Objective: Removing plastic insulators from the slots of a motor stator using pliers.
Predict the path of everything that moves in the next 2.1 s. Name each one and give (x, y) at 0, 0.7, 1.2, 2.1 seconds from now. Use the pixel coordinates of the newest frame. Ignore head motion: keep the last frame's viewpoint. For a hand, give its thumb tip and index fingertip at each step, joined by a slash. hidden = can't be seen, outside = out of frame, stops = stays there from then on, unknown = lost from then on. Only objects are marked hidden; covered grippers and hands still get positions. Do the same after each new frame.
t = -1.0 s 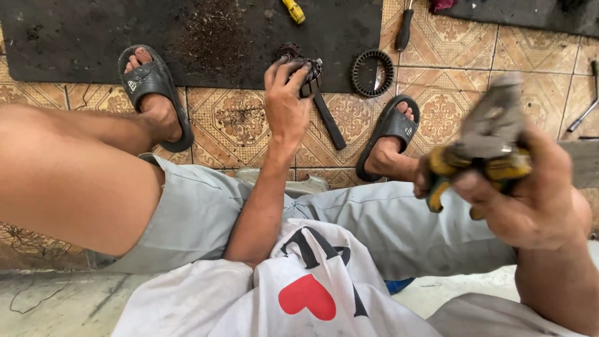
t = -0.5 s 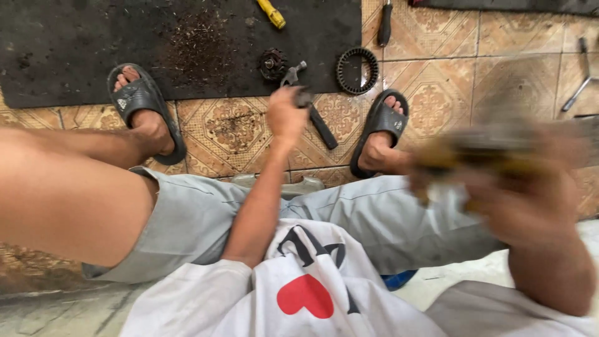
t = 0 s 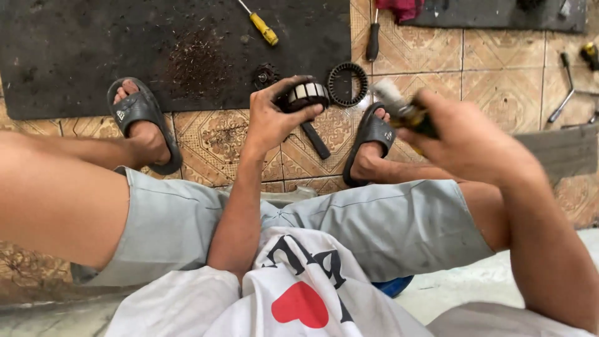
yellow and black pliers: (404, 110) (354, 125) (350, 136) (386, 88)
round motor stator: (303, 97) (299, 135) (291, 114) (313, 150)
left hand: (321, 109)/(308, 80) (314, 146)/(317, 103) (300, 115)/(299, 91) (322, 166)/(330, 139)
right hand: (403, 135)/(415, 121) (368, 141)/(365, 121) (346, 152)/(363, 142) (377, 104)/(399, 90)

